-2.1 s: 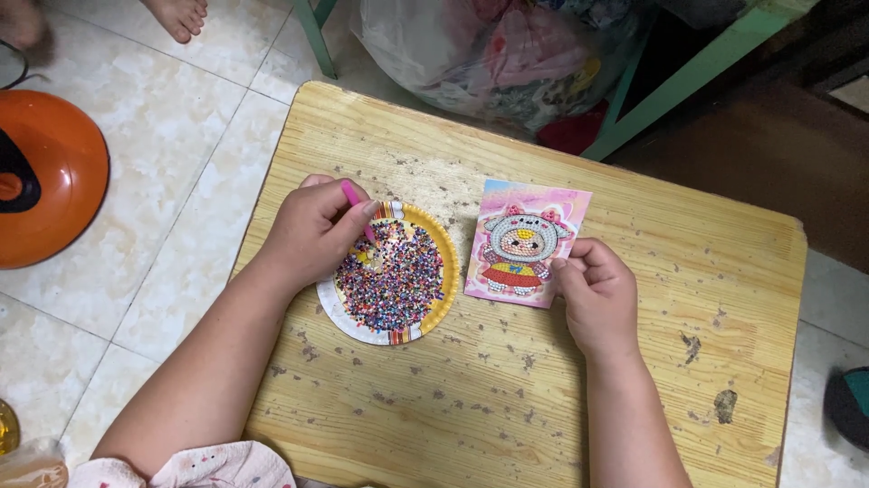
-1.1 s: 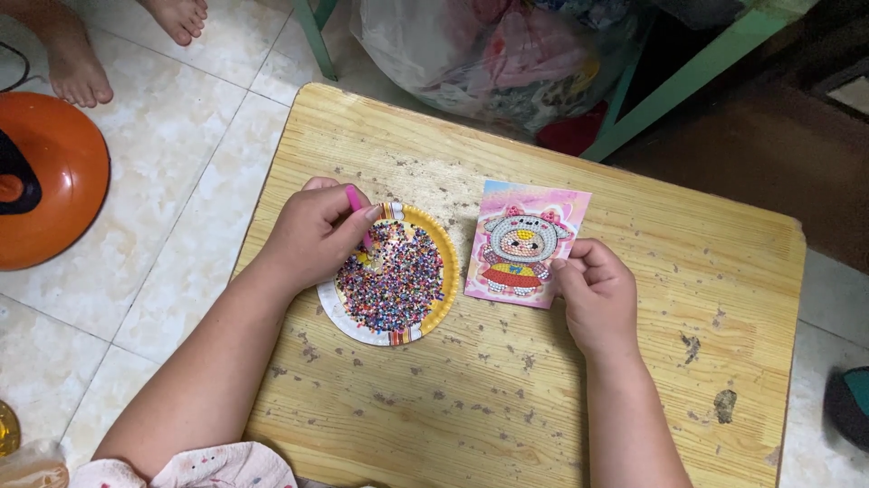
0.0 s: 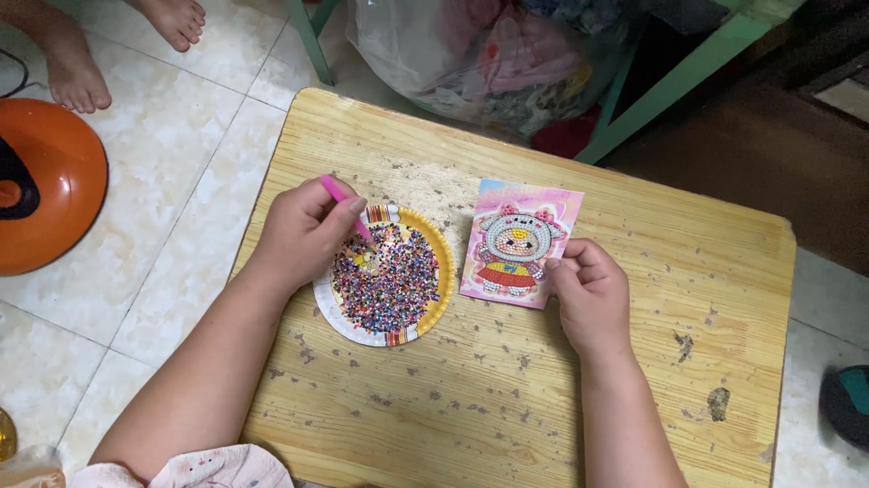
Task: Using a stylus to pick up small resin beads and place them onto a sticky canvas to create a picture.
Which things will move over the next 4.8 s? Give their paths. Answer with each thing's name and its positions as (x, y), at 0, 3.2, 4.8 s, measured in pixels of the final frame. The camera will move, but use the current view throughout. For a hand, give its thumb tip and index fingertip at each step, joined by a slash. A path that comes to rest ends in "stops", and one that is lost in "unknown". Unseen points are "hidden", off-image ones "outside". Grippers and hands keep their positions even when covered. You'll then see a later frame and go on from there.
pink stylus pen: (346, 207) (517, 268) hidden
pink cartoon diamond-painting card: (520, 244) (530, 205) hidden
left hand: (361, 199)/(365, 216) (524, 287)/(512, 278) unknown
right hand: (555, 263)/(553, 253) (553, 231)/(550, 220) unknown

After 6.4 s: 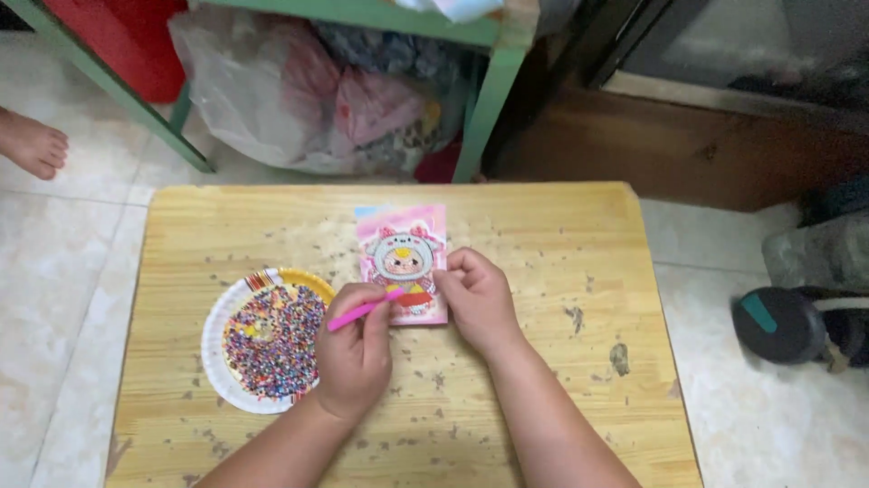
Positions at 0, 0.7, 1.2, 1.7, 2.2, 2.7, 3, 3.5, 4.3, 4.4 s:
pink stylus pen: (364, 309) (381, 306) (382, 305) (384, 303) (382, 308) (415, 362) (407, 372) (141, 308) (197, 308) (194, 307)
pink cartoon diamond-painting card: (402, 264) (401, 266) (400, 267) (401, 267) (402, 266) (400, 268) (395, 266) (414, 260) (427, 259) (427, 259)
left hand: (382, 303)/(388, 293) (393, 295)/(401, 285) (398, 294)/(402, 283) (397, 294)/(403, 282) (395, 299)/(404, 285) (433, 359)/(439, 345) (429, 366)/(436, 355) (164, 301)/(175, 299) (209, 304)/(217, 307) (206, 303)/(215, 309)
right hand: (437, 272)/(441, 282) (438, 277)/(441, 278) (439, 278)/(442, 279) (440, 278)/(440, 279) (440, 277)/(439, 277) (432, 277)/(434, 278) (430, 272)/(433, 279) (444, 271)/(441, 265) (456, 273)/(457, 266) (455, 273)/(457, 266)

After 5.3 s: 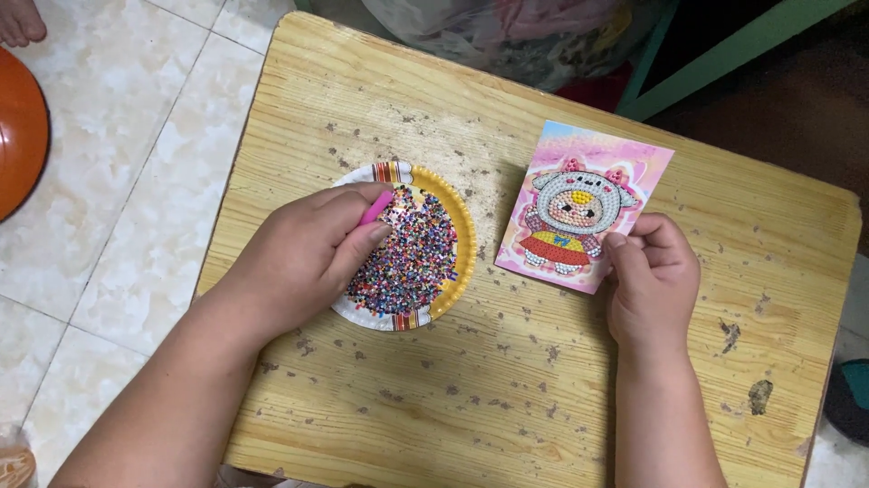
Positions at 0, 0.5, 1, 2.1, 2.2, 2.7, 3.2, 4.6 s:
pink stylus pen: (376, 209) (353, 192) (357, 192) (358, 192) (358, 192) (340, 184) (537, 274) (556, 250)
pink cartoon diamond-painting card: (581, 207) (583, 208) (581, 207) (579, 207) (578, 207) (577, 208) (564, 207) (562, 205)
left hand: (381, 229)/(384, 213) (371, 193)/(372, 195) (376, 193)/(376, 197) (375, 190)/(381, 191) (377, 191)/(382, 190) (358, 187)/(371, 185) (551, 274)/(566, 258) (569, 252)/(583, 236)
right hand: (613, 234)/(621, 234) (613, 234)/(621, 233) (612, 234)/(621, 233) (608, 238)/(615, 230) (608, 238)/(616, 230) (606, 238)/(613, 230) (601, 233)/(603, 234) (604, 232)/(604, 235)

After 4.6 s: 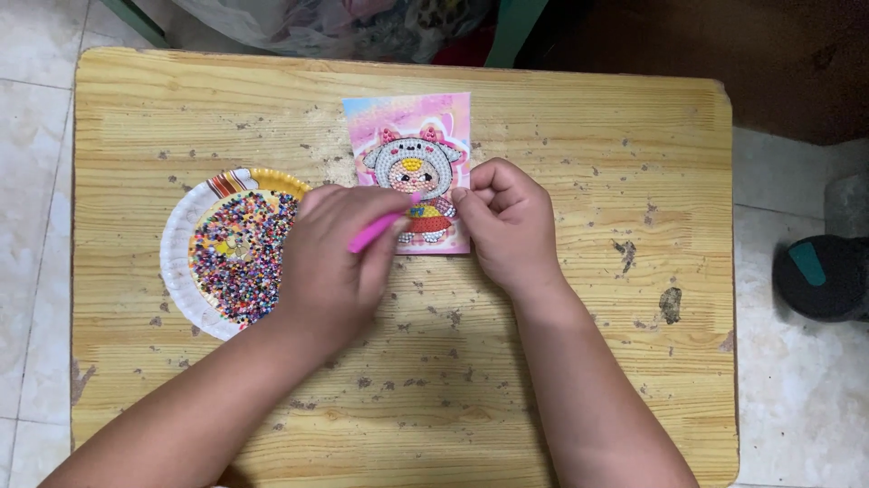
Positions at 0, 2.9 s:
left hand: (398, 221)/(408, 201) (386, 314)/(392, 285)

